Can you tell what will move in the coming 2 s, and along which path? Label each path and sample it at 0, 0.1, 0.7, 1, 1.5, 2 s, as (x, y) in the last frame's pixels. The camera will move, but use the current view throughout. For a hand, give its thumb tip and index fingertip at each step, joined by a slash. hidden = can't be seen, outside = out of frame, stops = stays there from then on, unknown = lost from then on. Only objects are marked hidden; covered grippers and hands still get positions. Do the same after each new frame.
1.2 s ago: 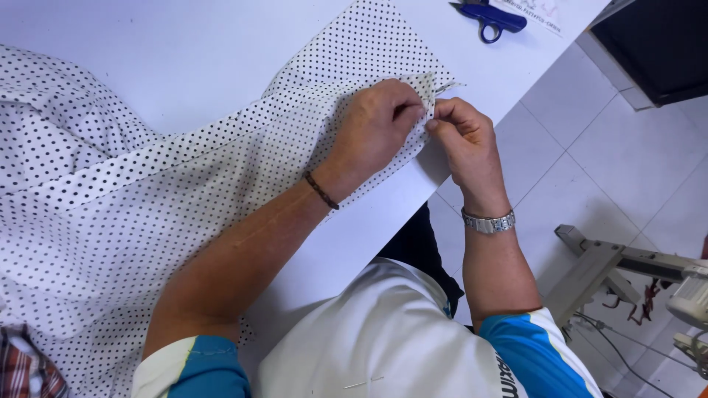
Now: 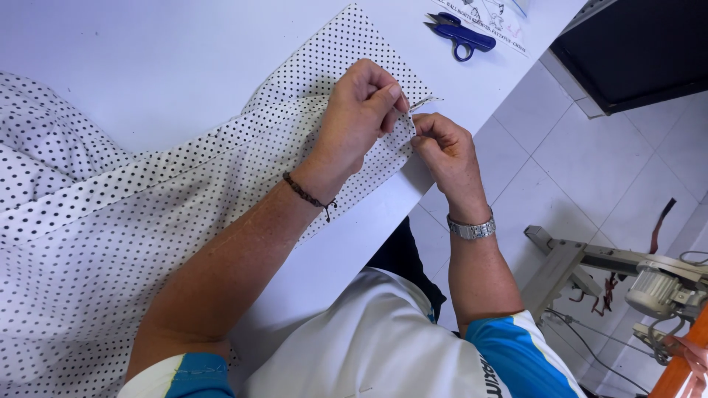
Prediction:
blue thread snips: (462, 36) (462, 36) (462, 36) (462, 36) (470, 28) (470, 73)
left hand: (397, 87)/(394, 90) (397, 89)/(393, 88) (391, 106)/(407, 106) (404, 115)/(410, 117) stops
right hand: (418, 141)/(415, 144) (418, 140)/(415, 143) (406, 129)/(410, 99) (405, 127)/(407, 99) (464, 36)/(459, 23) (466, 80)/(465, 55)

